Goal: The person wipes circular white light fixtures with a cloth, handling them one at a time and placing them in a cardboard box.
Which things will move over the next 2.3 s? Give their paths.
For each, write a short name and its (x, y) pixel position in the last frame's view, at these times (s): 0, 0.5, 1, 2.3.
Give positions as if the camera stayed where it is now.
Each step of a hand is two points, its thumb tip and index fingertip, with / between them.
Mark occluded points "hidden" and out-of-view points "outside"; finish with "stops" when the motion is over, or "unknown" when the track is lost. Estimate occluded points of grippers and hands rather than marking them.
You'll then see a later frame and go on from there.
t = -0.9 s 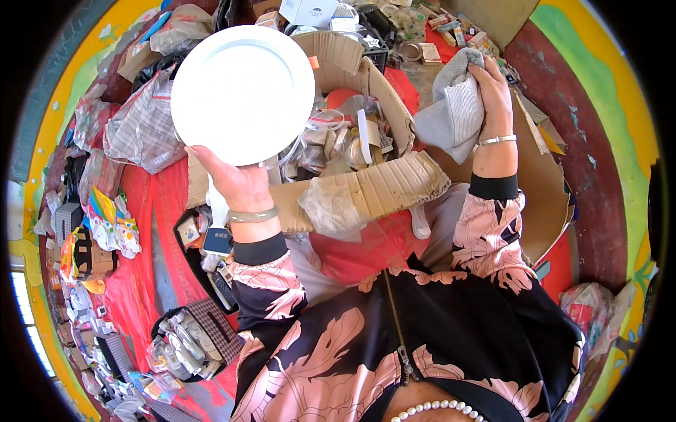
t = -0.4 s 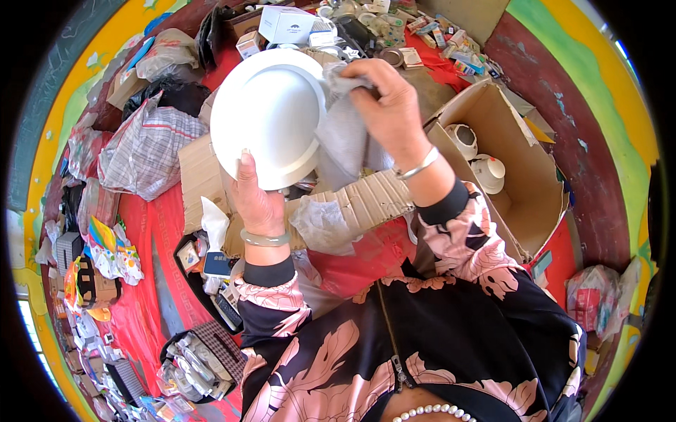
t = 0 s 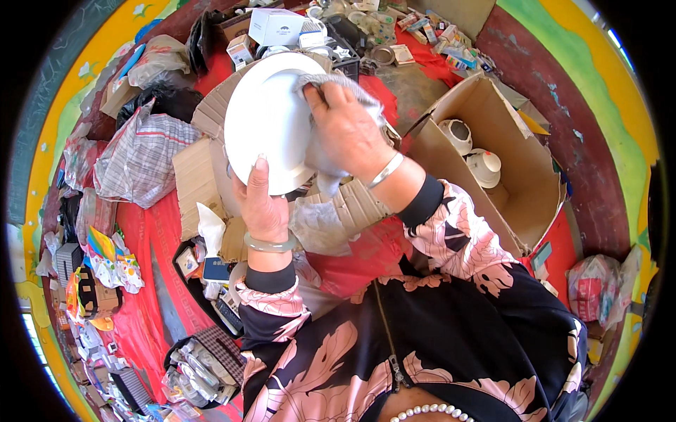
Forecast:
round white light fixture: (280, 123) (258, 122) (291, 120) (257, 117)
gray wiping cloth: (336, 124) (321, 160) (321, 103) (276, 171)
left hand: (260, 158)/(248, 134) (230, 159)/(235, 136) (263, 160)/(263, 135) (214, 172)/(239, 138)
right hand: (322, 118)/(312, 88) (313, 132)/(306, 116) (301, 135)/(279, 106) (279, 196)/(263, 173)

